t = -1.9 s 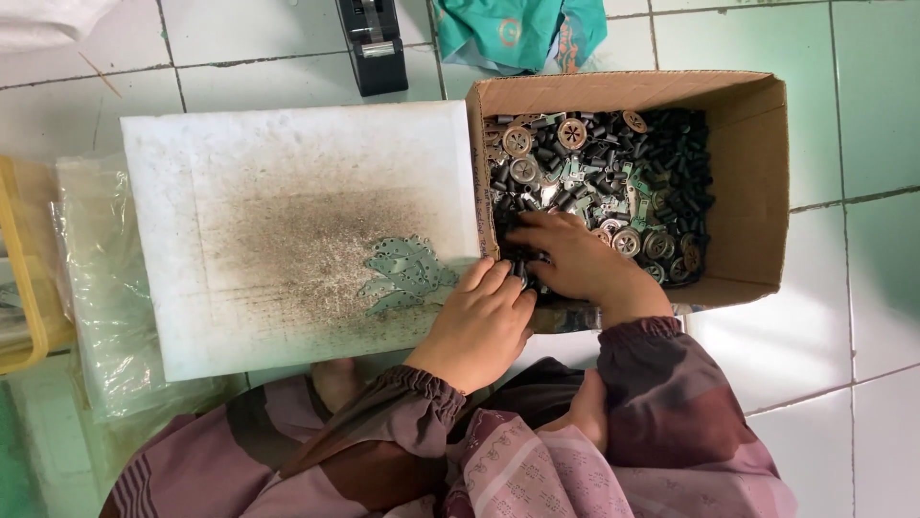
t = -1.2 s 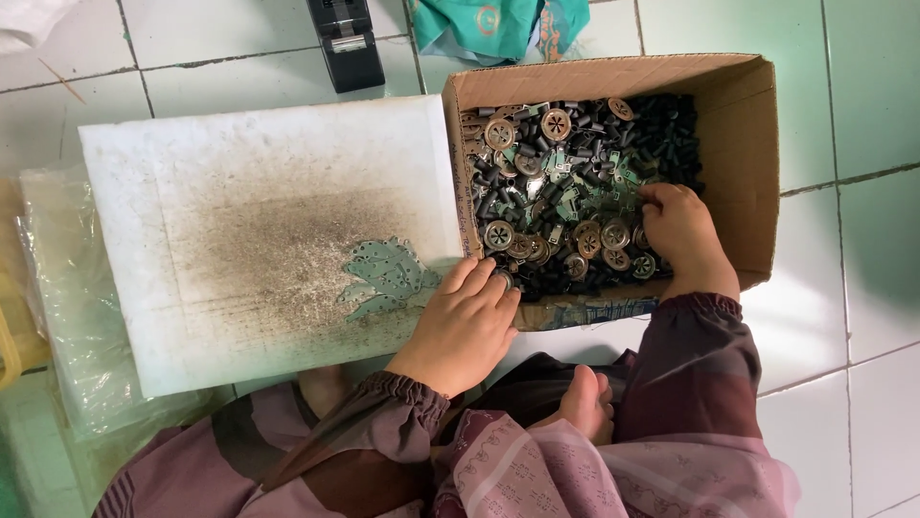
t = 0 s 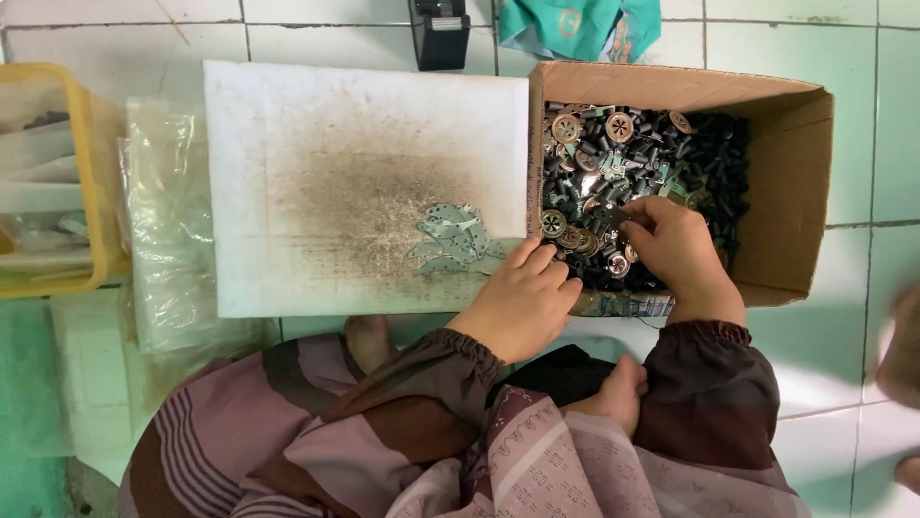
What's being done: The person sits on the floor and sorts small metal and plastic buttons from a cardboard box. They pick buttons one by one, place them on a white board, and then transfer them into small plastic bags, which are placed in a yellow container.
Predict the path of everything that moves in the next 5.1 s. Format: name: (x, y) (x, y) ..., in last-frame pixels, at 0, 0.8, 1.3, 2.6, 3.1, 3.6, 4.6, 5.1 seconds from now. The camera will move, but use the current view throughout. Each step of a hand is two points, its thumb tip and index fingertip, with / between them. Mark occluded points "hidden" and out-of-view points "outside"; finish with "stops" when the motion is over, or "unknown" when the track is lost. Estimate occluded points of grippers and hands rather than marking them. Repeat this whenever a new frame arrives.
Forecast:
small clear plastic bag: hidden hidden hidden hidden hidden (187, 346) (181, 384) outside
flat silver metal piece: (609, 219) (445, 253) hidden hidden hidden hidden hidden hidden
left hand: (575, 307)/(571, 278) (425, 278)/(433, 254) (599, 320)/(604, 289) (404, 381)/(401, 341) (259, 495)/(253, 447) (176, 364)/(170, 330) (116, 374)/(185, 356) (269, 435)/(267, 402)
right hand: (632, 230)/(627, 218) (464, 258)/(451, 242) (617, 230)/(610, 219) (505, 267)/(489, 247) (381, 392)/(370, 386) (195, 361)/(186, 323) (201, 405)/(196, 391) outside

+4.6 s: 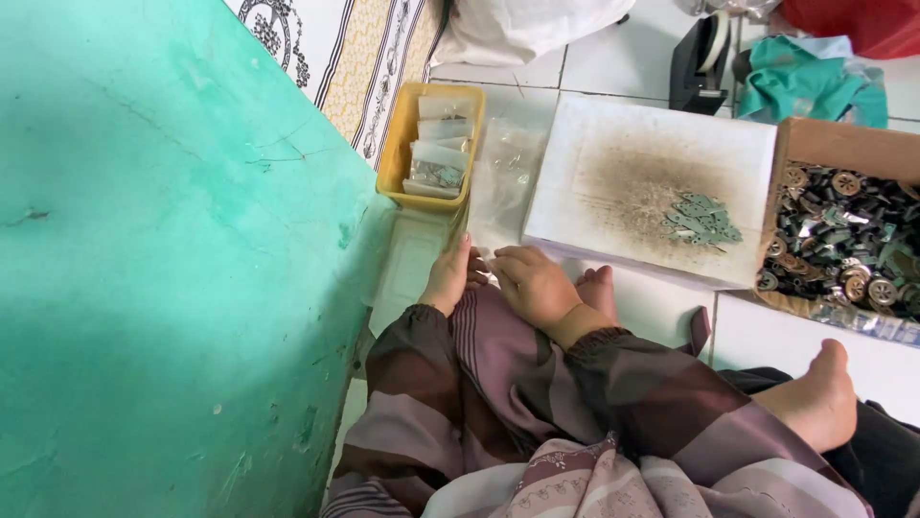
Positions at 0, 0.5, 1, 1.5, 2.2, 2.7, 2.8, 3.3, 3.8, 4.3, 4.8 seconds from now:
small clear plastic bag: (487, 260) (595, 339) (778, 441) (898, 447) (695, 425) (696, 389) (725, 374) (673, 295) (671, 288) (692, 284) (688, 317)
left hand: (469, 234)/(481, 254) (565, 279)/(570, 258) (720, 456)/(740, 434) (677, 434)/(677, 435) (662, 373)/(639, 379) (724, 404)/(706, 394) (741, 373)/(724, 367) (662, 287)/(657, 281) (657, 258)/(664, 257) (684, 260)/(688, 262) (689, 284)/(680, 301)
right hand: (499, 274)/(495, 267) (606, 440)/(595, 427) (870, 488)/(878, 424) outside (717, 503)/(750, 459) (719, 430)/(721, 415) (729, 396)/(728, 379) (698, 292)/(693, 292) (687, 288)/(689, 287) (696, 291)/(705, 268) (702, 328)/(703, 314)

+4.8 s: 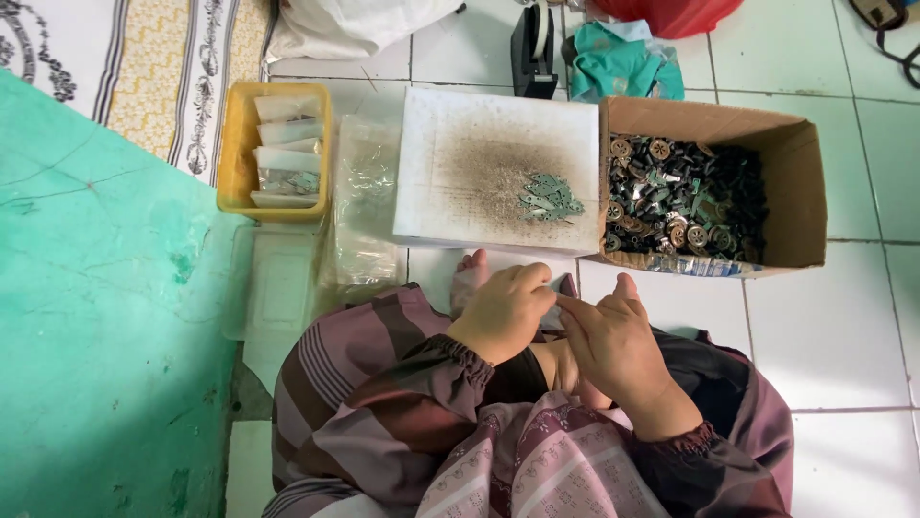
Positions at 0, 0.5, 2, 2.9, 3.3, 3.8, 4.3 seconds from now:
small clear plastic bag: (553, 307) (572, 316) (540, 293) (533, 303) stops
left hand: (547, 278)/(543, 295) (566, 302)/(573, 296) (518, 277)/(533, 254) (504, 314)/(520, 293) stops
right hand: (567, 312)/(568, 299) (572, 337)/(582, 306) (578, 253)/(575, 252) (551, 222)/(556, 218) (547, 220)/(554, 211) (556, 212)/(563, 207) (559, 216)/(563, 215)

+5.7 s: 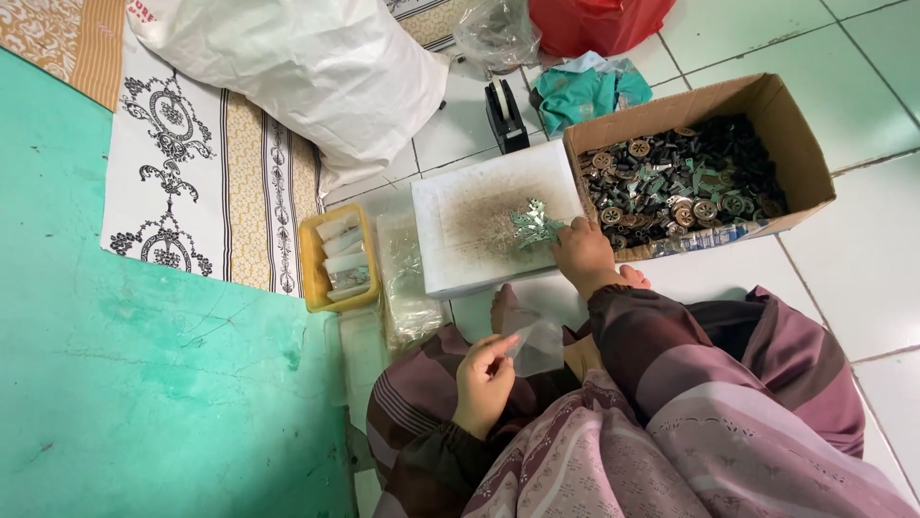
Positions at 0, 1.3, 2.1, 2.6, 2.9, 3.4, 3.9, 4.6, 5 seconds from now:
small clear plastic bag: (535, 342) (530, 327) (531, 328) (526, 345) (540, 346) (541, 334) (538, 309) (528, 307) (537, 327)
flat silver metal piece: hidden (537, 210) (528, 259) hidden hidden hidden hidden hidden hidden
left hand: (505, 361)/(517, 334) (502, 339)/(511, 320) (505, 337)/(512, 320) (515, 350)/(528, 330) (527, 351)/(542, 333) (526, 352)/(546, 343) (514, 317)/(525, 302) (511, 314)/(518, 301) (515, 333)/(522, 317)
right hand: (553, 245)/(561, 237) (542, 214)/(546, 208) (527, 271)/(525, 264) (549, 337)/(547, 343) (557, 341)/(566, 352) (559, 351)/(569, 356) (554, 258)/(553, 245) (542, 227)/(547, 220) (549, 222)/(551, 219)

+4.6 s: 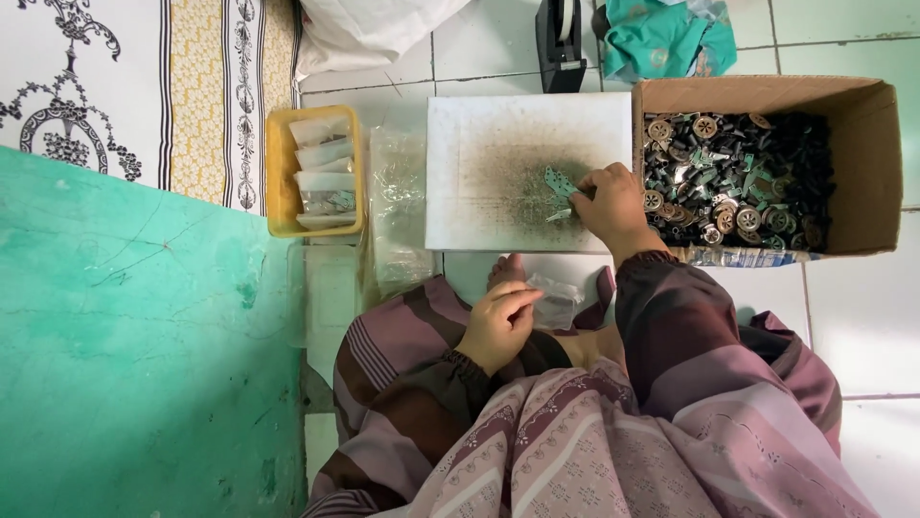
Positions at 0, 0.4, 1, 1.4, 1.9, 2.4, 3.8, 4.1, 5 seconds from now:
small clear plastic bag: (553, 301) (559, 327) (592, 342) (594, 361) (586, 347) (562, 300) stops
flat silver metal piece: (563, 187) (579, 194) (614, 300) hidden hidden hidden hidden hidden hidden
left hand: (530, 303)/(545, 291) (530, 326)/(546, 312) (568, 335)/(586, 316) (584, 353)/(606, 337) (557, 342)/(584, 326) (531, 300)/(550, 285) (529, 304)/(544, 286) (530, 306)/(545, 289) (535, 305)/(552, 288)
right hand: (576, 198)/(584, 191) (591, 197)/(592, 194) (610, 309)/(620, 294) (601, 357)/(612, 354) (594, 368)/(598, 357) (584, 227)/(595, 208) (603, 207)/(610, 196) (613, 208)/(620, 188) (622, 206)/(622, 198)

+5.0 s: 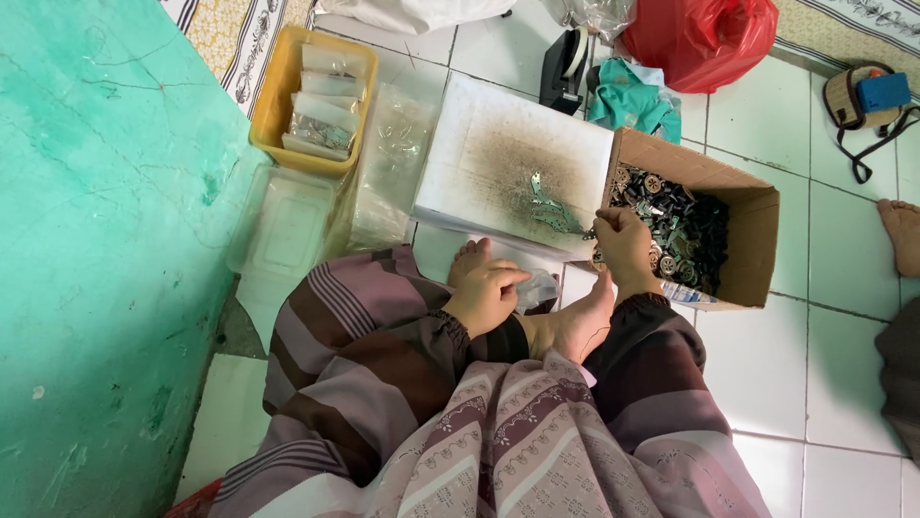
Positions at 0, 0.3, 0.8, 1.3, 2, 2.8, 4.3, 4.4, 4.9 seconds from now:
flat silver metal piece: hidden hidden hidden hidden (566, 222) (571, 228) (561, 238) (560, 241) (569, 301)
right hand: (599, 220)/(599, 213) (562, 236)/(577, 219) (573, 231)/(578, 224) (577, 229)/(579, 226) (576, 231)/(580, 225) (576, 239)/(580, 232) (559, 263)/(567, 247) (561, 261)/(566, 250) (575, 295)/(568, 283)

